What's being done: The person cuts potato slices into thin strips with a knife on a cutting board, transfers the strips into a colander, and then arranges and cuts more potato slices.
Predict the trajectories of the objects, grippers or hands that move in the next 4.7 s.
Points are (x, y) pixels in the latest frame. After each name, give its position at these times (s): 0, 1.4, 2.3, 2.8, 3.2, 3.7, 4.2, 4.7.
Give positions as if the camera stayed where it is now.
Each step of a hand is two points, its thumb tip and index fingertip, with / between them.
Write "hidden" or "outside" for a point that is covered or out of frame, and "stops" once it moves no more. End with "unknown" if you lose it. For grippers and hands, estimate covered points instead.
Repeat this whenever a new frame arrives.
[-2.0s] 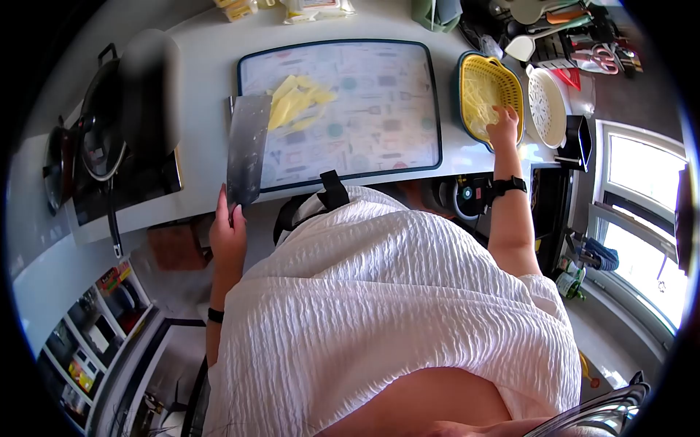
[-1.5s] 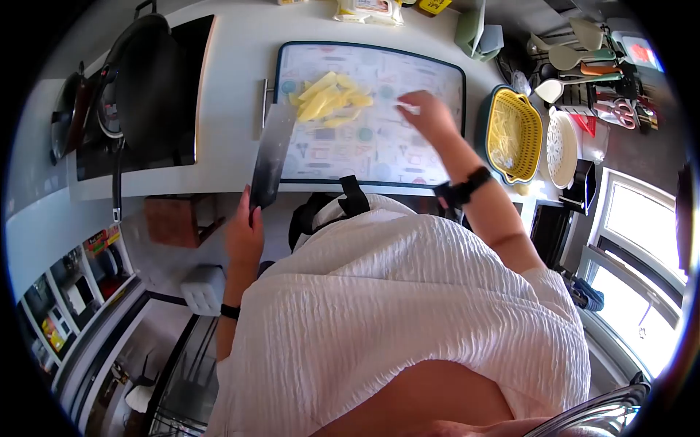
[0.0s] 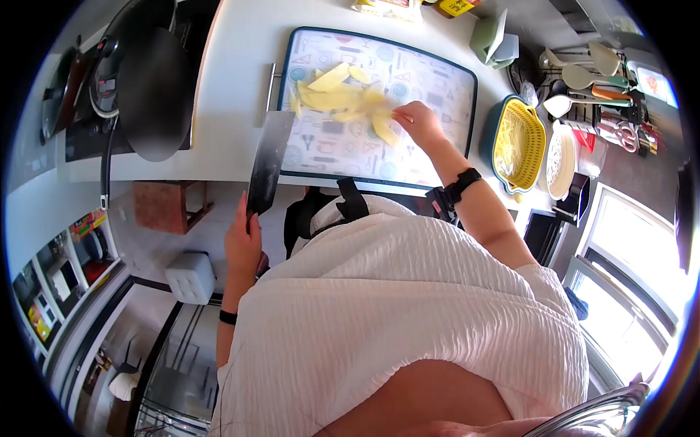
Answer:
steel cleaver: (269, 162) (263, 167) (268, 150) (259, 154) (253, 157) (260, 156) (238, 165) (231, 167)
long potato slice: (329, 78) (329, 78) (413, 126) stops
long potato slice: (331, 98) (331, 98) (331, 98) (331, 98) (331, 98) (321, 93) (311, 95) (309, 93)
left hand: (254, 217)/(245, 194) (246, 222)/(236, 198) (247, 205)/(239, 181) (239, 209)/(230, 186) (236, 213)/(227, 189) (239, 211)/(230, 187) (226, 222)/(215, 199) (221, 222)/(209, 200)
right hand: (393, 121)/(395, 116) (351, 89)/(347, 79) (421, 128)/(424, 121) (337, 107)/(337, 95) (329, 110)/(332, 102) (327, 112)/(320, 98) (332, 115)/(329, 110) (333, 100)/(335, 86)

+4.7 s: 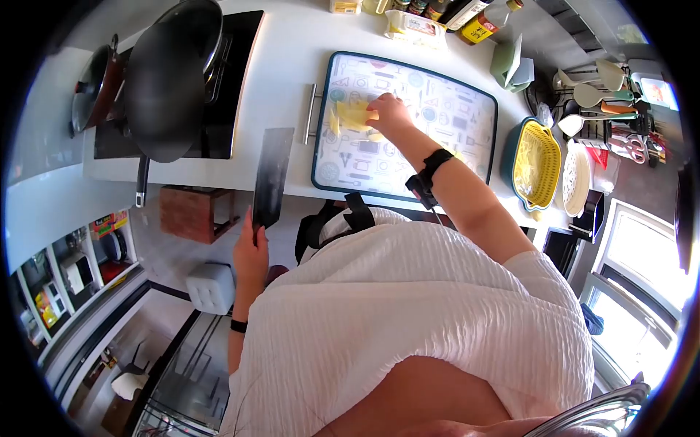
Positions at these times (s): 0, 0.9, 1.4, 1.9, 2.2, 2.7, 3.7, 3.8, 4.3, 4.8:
steel cleaver: (272, 178) (270, 171) (341, 170) (360, 163) (363, 165) (358, 163) (368, 167) stops
long potato slice: (442, 148) (442, 148) (442, 148) (442, 148) (442, 148) (442, 148) (439, 149) (437, 146) (438, 146) (437, 172)
long potato slice: (353, 114) (349, 115) (466, 167) (468, 176) (459, 163) (462, 139) (442, 145) (440, 144) (439, 145) (439, 170)
small oval potato slice: (458, 156) (458, 156) (458, 156) (458, 156) (458, 156) (462, 133) stops
left hand: (260, 229)/(249, 208) (254, 224)/(246, 203) (292, 206)/(299, 189) (320, 198)/(329, 183) (324, 196)/(330, 181) (325, 197)/(334, 183) stops
right hand: (369, 122)/(370, 109) (360, 129)/(366, 118) (464, 172)/(471, 167) (461, 182)/(463, 176) (454, 169)/(456, 164) (460, 146)/(465, 140) (437, 155)/(442, 140) (435, 154)/(440, 140) (438, 154)/(441, 142) (440, 181)/(440, 165)

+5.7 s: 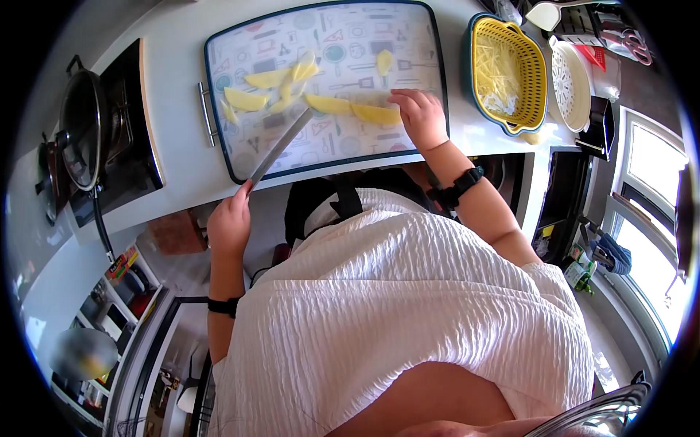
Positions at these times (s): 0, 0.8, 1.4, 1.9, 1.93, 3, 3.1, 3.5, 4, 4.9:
steel cleaver: (280, 146) (280, 146) (281, 146) (274, 145) (275, 145) (274, 143) (274, 145) (272, 140) (366, 121) (376, 118)
long potato slice: (376, 114) (370, 113) (375, 114) (375, 114) (375, 114) (363, 112) (363, 114) (362, 137) (365, 137) (364, 131)
long potato slice: hidden (395, 94) (385, 94) (387, 93) (388, 93) (363, 108) (362, 111) (363, 133) (367, 135) (365, 129)
left hand: (245, 199)/(247, 181) (245, 199)/(248, 182) (244, 199)/(247, 182) (241, 197)/(244, 180) (241, 197)/(243, 180) (243, 196)/(244, 180) (243, 196)/(243, 180) (235, 188)/(237, 170) (289, 149)/(331, 125) (312, 123)/(335, 112)
right hand: (400, 103)/(392, 97) (382, 122)/(380, 106) (395, 104)/(393, 98) (391, 101)/(393, 89) (391, 102)/(393, 90) (372, 123)/(367, 105) (371, 126)/(365, 108) (378, 146)/(378, 126) (372, 148)/(379, 142) (372, 148)/(373, 139)

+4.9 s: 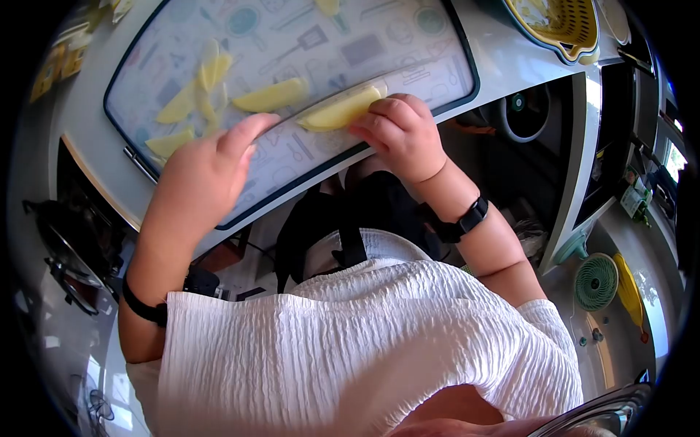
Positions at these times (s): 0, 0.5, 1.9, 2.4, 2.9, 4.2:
steel cleaver: (345, 94) (356, 115) (354, 132) (360, 137) (353, 138) (363, 134)
left hand: (244, 153)/(270, 119) (262, 192)/(309, 154) (268, 204)/(325, 173) (277, 206)/(324, 179) (257, 207)/(317, 181) (274, 195)/(312, 165)

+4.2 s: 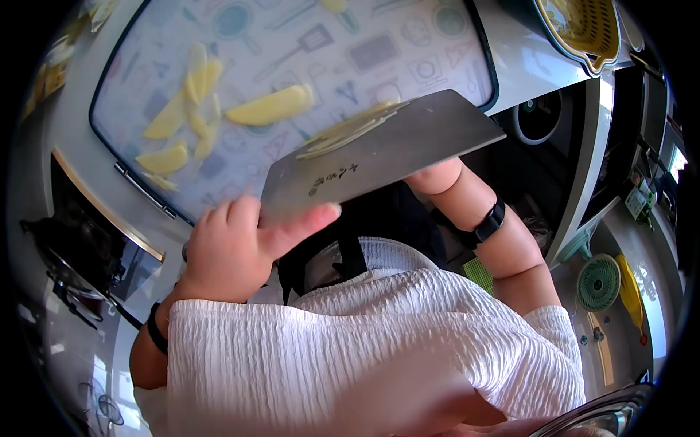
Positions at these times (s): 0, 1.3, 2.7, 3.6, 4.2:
steel cleaver: (374, 152) (359, 176) (348, 174) (345, 173) (394, 127)
left hand: (276, 219)/(317, 191) (270, 256)/(303, 229) (274, 252)/(286, 229) (255, 253)/(292, 230) (270, 194)/(347, 159)
right hand: (370, 152)/(362, 132) (374, 157)/(363, 140) (381, 154)/(372, 144) stops

